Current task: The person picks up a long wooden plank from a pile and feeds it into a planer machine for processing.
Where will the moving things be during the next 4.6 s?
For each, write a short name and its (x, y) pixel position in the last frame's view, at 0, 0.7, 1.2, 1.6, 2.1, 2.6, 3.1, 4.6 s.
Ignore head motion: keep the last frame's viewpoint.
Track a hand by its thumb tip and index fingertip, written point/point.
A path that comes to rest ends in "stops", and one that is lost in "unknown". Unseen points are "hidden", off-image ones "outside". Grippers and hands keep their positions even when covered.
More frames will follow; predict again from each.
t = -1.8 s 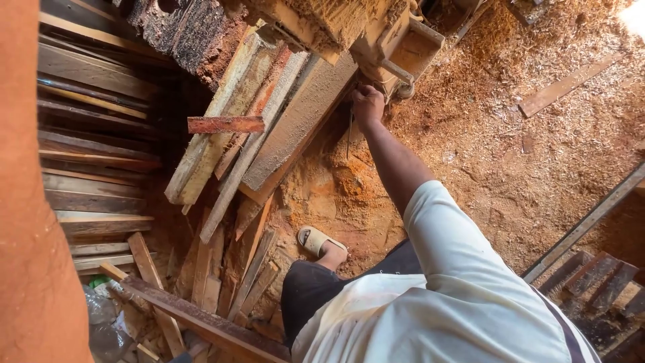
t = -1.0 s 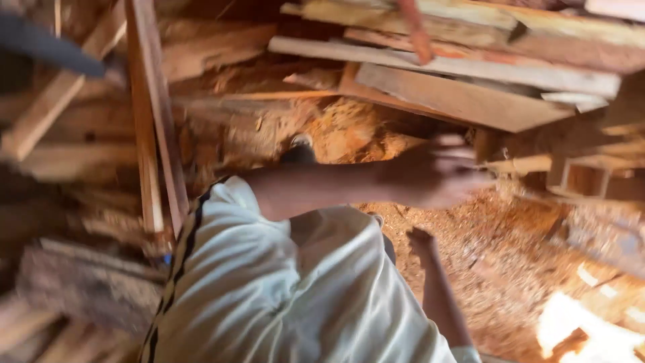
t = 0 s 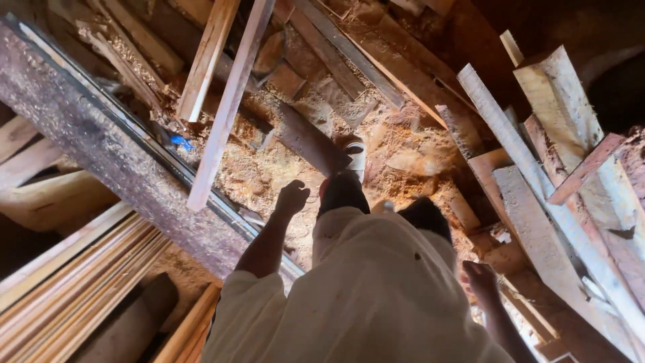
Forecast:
long pale wooden plank: (232, 101) (232, 101) (232, 101) (232, 101) (232, 101) (232, 101) (232, 101) outside
left hand: (309, 190)/(304, 186) outside outside outside outside outside outside outside
right hand: (462, 262)/(463, 262) (427, 75)/(444, 65) (478, 50)/(481, 65) outside outside outside outside outside

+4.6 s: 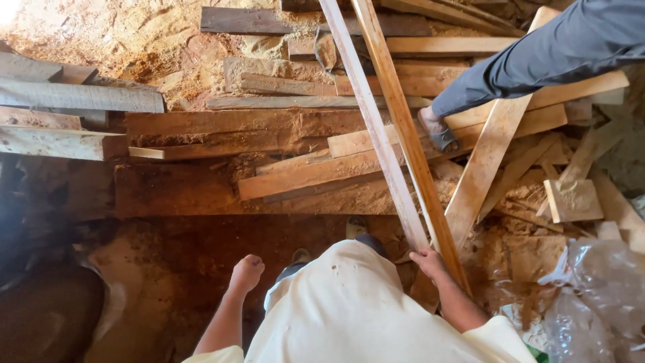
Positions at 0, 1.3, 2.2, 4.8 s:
long pale wooden plank: (373, 121) (340, 122) (307, 106) (143, 260)
left hand: (264, 266)/(262, 263) (318, 242)/(313, 237) (296, 214)/(286, 201) unknown
right hand: (408, 254)/(416, 253) (354, 234)/(349, 242) (280, 240)/(279, 249) (109, 282)/(131, 251)

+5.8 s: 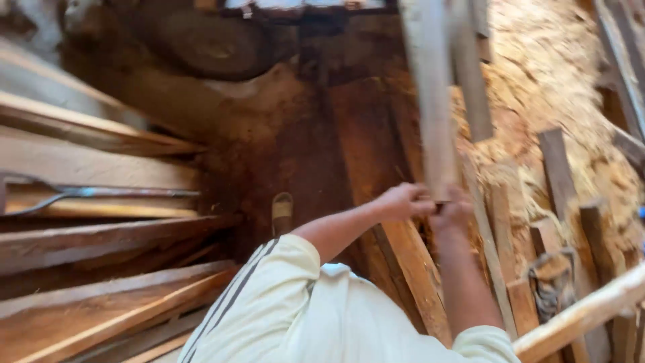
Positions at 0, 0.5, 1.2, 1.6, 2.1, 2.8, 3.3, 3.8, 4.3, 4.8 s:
long pale wooden plank: (435, 101) (452, 37) (432, 36) stops
short dark rough wood strip: hidden hidden hidden outside outside outside outside (157, 61) outside (241, 4)
left hand: (425, 202)/(421, 190) (224, 145)/(223, 150) outside outside outside outside outside (173, 103)/(151, 100) (168, 32)/(145, 21) (241, 41)/(232, 46)
right hand: (450, 183)/(452, 183) (480, 160)/(473, 167) (398, 185)/(391, 203) (330, 141)/(336, 158) (316, 124)/(326, 137) (323, 129)/(333, 140) (249, 48)/(261, 50) (145, 63)/(154, 70) (211, 89)/(215, 97) (244, 100)/(249, 101)

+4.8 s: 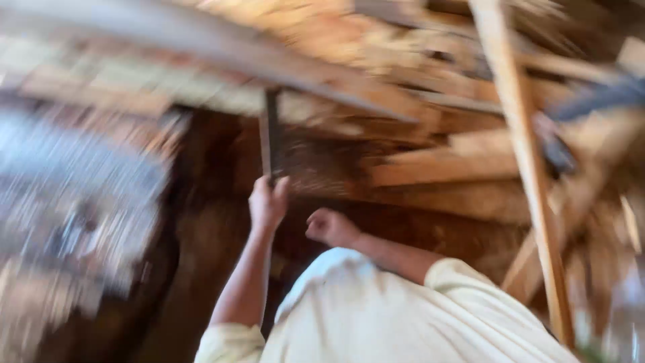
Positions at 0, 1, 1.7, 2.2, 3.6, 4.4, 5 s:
short dark rough wood strip: (269, 136) (225, 59) (223, 55) (223, 52) (358, 168) (235, 69) (230, 60)
short reddish wood strip: hidden (177, 57) (177, 57) (172, 40) (317, 92) (235, 56) (238, 57)
left hand: (285, 182)/(275, 184) (235, 129)/(225, 119) (169, 83)/(162, 77) (173, 63)/(165, 62) (285, 130)/(286, 137) (246, 113)/(239, 101) (246, 105)/(239, 95)
right hand: (308, 235)/(310, 226) (257, 122)/(245, 95) (242, 116)/(248, 84) (243, 122)/(250, 83) (362, 219)/(367, 208) (254, 123)/(260, 109) (243, 119)/(256, 97)

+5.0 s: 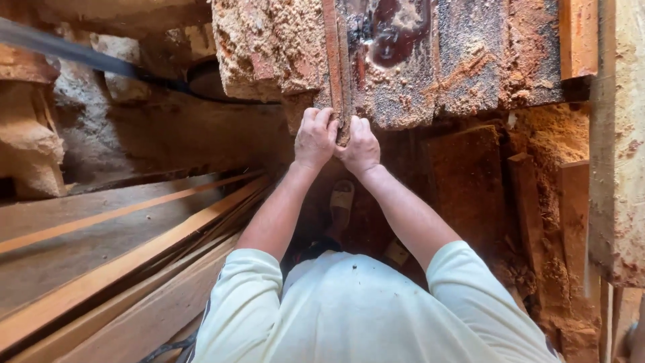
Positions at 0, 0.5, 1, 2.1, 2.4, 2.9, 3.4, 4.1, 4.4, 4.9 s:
short dark rough wood strip: (345, 76) (357, 94) (465, 84) (466, 55) stops
short reddish wood strip: (332, 55) (336, 59) (335, 51) (335, 81) (335, 53) (338, 46) (343, 53) (333, 40) (333, 37) (328, 32)
thin sawdust-covered wood shim: hidden hidden hidden hidden hidden (254, 21) (329, 44) (326, 39) (326, 36) hidden
left hand: (338, 124)/(332, 111) (342, 133)/(332, 110) (351, 126)/(331, 104) (349, 159)/(334, 153) (312, 122)/(306, 112) (259, 53)/(256, 54) (334, 100)/(331, 88) (341, 108)/(332, 86) (340, 111)/(332, 88) (326, 235)/(317, 239)
right hand: (330, 139)/(352, 119) (355, 160)/(365, 132) (438, 146)/(457, 127) (349, 176)/(349, 139) (331, 141)/(341, 98) (327, 123)/(350, 88) (333, 136)/(355, 107) (339, 107)/(347, 87) (337, 109)/(346, 87) (398, 235)/(427, 205)

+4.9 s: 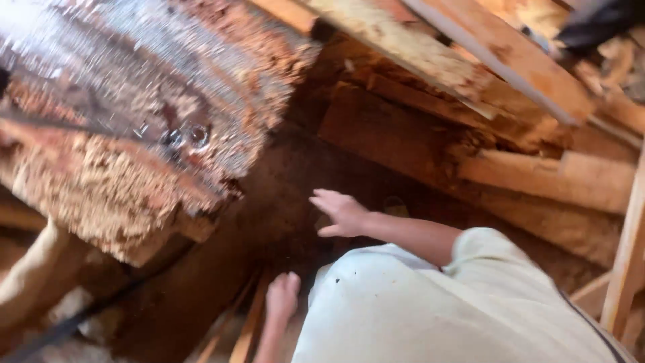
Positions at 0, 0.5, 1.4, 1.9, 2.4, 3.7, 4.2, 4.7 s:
long pale wooden plank: (494, 55) (494, 55) (450, 139) (422, 283) (395, 224) (369, 253) (375, 274) (377, 276)
left hand: (292, 275)/(291, 284) (371, 226)/(361, 223) (509, 201)/(486, 188) outside outside/(428, 352) unknown
right hand: (321, 227)/(315, 190) (546, 122)/(600, 83) (582, 229)/(535, 257) (448, 249)/(423, 252) (399, 231)/(390, 233) (349, 272)/(340, 226) (349, 301)/(338, 249) (346, 293)/(335, 242)

